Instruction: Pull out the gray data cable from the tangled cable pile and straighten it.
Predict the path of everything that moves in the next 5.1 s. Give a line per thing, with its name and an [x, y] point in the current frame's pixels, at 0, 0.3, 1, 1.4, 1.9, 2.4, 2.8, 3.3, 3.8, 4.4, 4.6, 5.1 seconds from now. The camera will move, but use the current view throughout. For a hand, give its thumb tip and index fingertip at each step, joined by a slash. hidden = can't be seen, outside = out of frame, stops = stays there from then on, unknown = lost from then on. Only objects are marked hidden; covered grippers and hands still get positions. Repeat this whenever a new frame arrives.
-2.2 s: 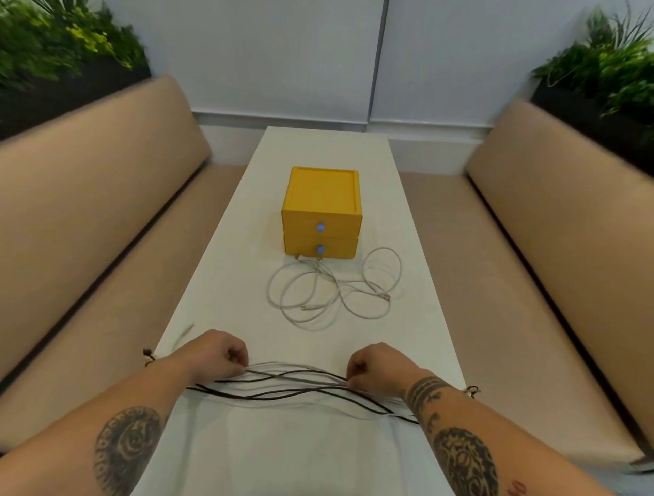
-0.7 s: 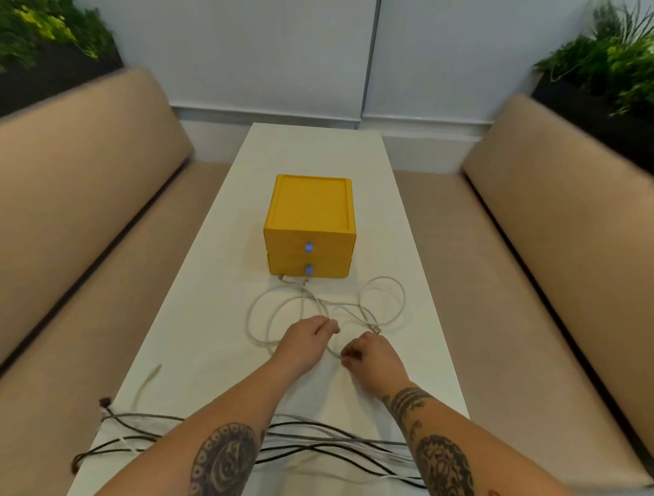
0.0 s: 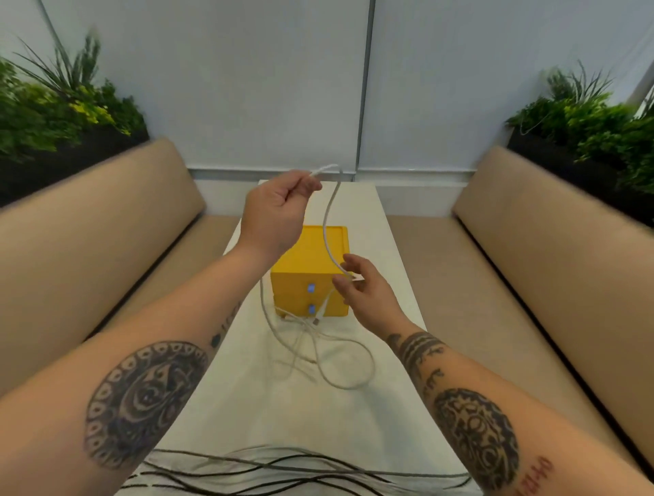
light gray data cable: [327, 168] [341, 98] [326, 192] [351, 230] [363, 255] [335, 236] [338, 240] [328, 259] [342, 235] [327, 243] [323, 262] [315, 289]
left hand: [309, 176]/[321, 185] [317, 106]/[330, 119] [319, 189]/[320, 209] [317, 215]/[314, 234] [310, 236]/[308, 255] [324, 227]/[328, 245] [273, 242]/[275, 263] [213, 255]/[206, 265] [306, 215]/[313, 193] [266, 212]/[271, 228] [225, 231]/[240, 239] [174, 254]/[180, 254]
right hand: [333, 275]/[342, 257] [327, 222]/[327, 210] [331, 183]/[343, 201] [381, 226]/[386, 238] [420, 269]/[411, 277] [336, 238]/[324, 249] [379, 231]/[386, 254] [395, 259]/[423, 278] [359, 242]/[379, 260] [372, 256]/[365, 279] [396, 284]/[392, 303] [445, 340]/[446, 357]

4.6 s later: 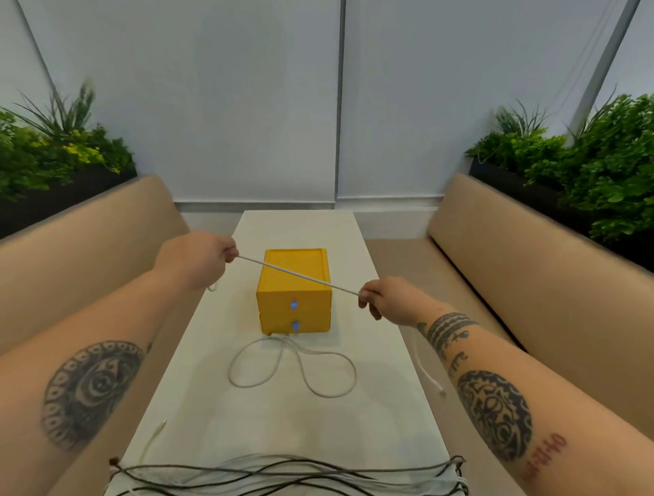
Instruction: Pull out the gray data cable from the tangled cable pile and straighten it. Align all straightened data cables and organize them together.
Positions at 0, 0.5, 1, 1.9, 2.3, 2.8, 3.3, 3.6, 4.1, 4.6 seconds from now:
light gray data cable: [301, 276] [296, 301] [296, 352] [257, 323] [249, 417] [258, 466] [221, 467] [172, 477] hidden hidden
bundle of black, white and gray cables: [288, 476] [288, 476] [288, 476] [288, 476] [288, 476] [288, 476] [288, 476] [288, 476] [147, 490] [292, 492]
left hand: [216, 253]/[229, 259] [169, 276]/[174, 275] [167, 294]/[168, 307] [112, 364]/[112, 378] [110, 441]/[111, 448] [119, 490]/[121, 487] [120, 449]/[125, 458] [77, 486]/outside [91, 454]/[112, 486] [125, 442]/[126, 445]
right hand: [366, 292]/[363, 309] [412, 341]/[413, 355] [437, 410]/[434, 424] [286, 325]/[281, 339] [289, 411]/[287, 421] [291, 470]/[289, 468] [228, 461]/[232, 458] [178, 458]/[181, 468] [113, 473]/[143, 448] [119, 472]/[116, 447]

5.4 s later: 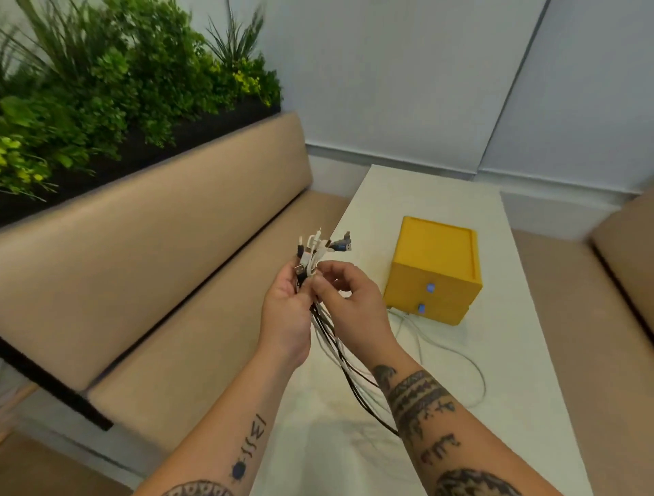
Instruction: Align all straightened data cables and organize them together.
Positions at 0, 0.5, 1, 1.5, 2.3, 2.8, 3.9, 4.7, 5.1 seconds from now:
bundle of black, white and gray cables: [353, 378] [471, 425] [460, 464] [483, 469] [484, 452] [493, 456] [501, 443] [497, 440] [490, 423]
left hand: [317, 284]/[319, 257] [436, 272]/[432, 247] [418, 318]/[408, 292] [434, 318]/[424, 292] [418, 332]/[417, 307] [428, 338]/[426, 306] [433, 349]/[432, 319] [397, 328]/[423, 316] [360, 310]/[379, 320]
right hand: [314, 278]/[315, 268] [451, 266]/[456, 256] [449, 291]/[444, 286] [438, 291]/[432, 277] [466, 279]/[446, 280] [453, 278]/[440, 283] [460, 268]/[435, 284] [440, 292]/[439, 282] [489, 273]/[488, 297]

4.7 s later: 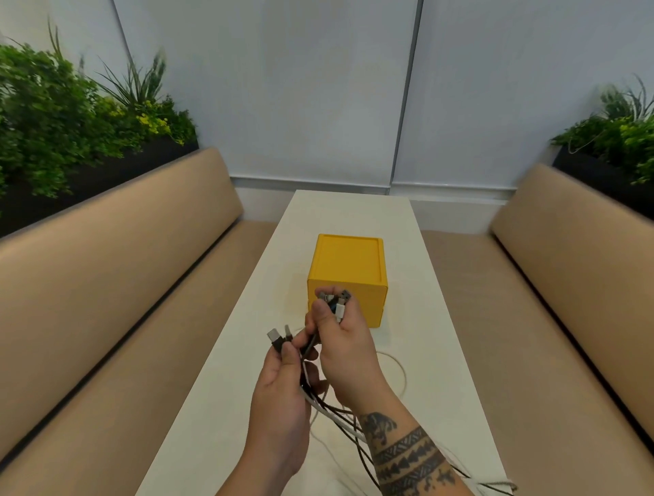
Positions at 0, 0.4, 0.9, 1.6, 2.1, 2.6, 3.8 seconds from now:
bundle of black, white and gray cables: [342, 419] [342, 406] [341, 418] [291, 387] [316, 412] [313, 391] [289, 330]
left hand: [287, 341]/[312, 325] [246, 332]/[262, 337] [301, 359]/[316, 363] [268, 320]/[284, 309] [265, 317]/[283, 310] [250, 291]/[252, 309] [207, 249]/[197, 244]
right hand: [318, 300]/[315, 292] [359, 276]/[362, 297] [305, 285]/[306, 294] [268, 301]/[269, 311] [247, 307]/[261, 327] [279, 288]/[255, 297] [342, 376]/[357, 406]

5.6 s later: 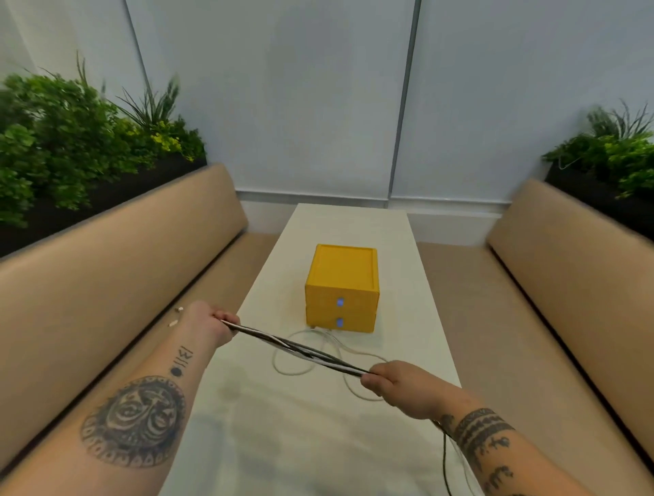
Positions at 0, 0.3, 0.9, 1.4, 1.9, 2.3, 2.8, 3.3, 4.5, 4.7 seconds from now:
bundle of black, white and gray cables: [322, 358] [317, 351] [335, 355] [327, 365] [312, 374] [318, 398] [303, 418] [283, 424] [265, 393] [271, 394]
thin white data cable: [327, 353] [327, 353] [327, 353] [327, 353] [327, 353] [327, 353] [327, 353] [319, 357] [257, 370] [263, 374]
left hand: [216, 314]/[209, 311] [215, 286]/[206, 283] unknown
right hand: [359, 374]/[380, 393] [370, 381]/[390, 400] [471, 441]/[493, 464] [330, 407]/[350, 349] [339, 403]/[357, 426] [387, 443]/[408, 466] [349, 362]/[350, 362] [329, 351]/[331, 354] [244, 316]/[240, 313] [244, 323]/[239, 327]

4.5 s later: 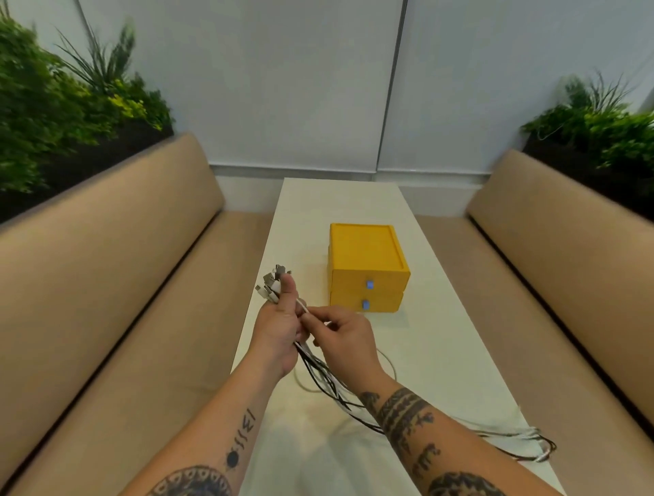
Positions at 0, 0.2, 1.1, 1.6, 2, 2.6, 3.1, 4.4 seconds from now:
bundle of black, white and gray cables: [347, 399] [348, 397] [379, 391] [375, 394] [344, 338] [373, 353] [380, 375] [350, 339]
thin white data cable: [342, 376] [344, 379] [437, 328] [530, 377] [521, 374] [520, 371] hidden hidden
left hand: [287, 272]/[292, 310] [283, 271]/[293, 301] [219, 254]/[232, 290] [256, 240]/[268, 275] [218, 238]/[236, 270] [221, 245]/[235, 277] [210, 248]/[228, 279] [265, 208]/[272, 237]
right hand: [305, 315]/[298, 312] [304, 323]/[300, 327] [498, 331]/[485, 332] [319, 367]/[317, 312] [345, 346]/[364, 358] [475, 386]/[480, 403] [523, 452]/[536, 462] [336, 350]/[355, 368]

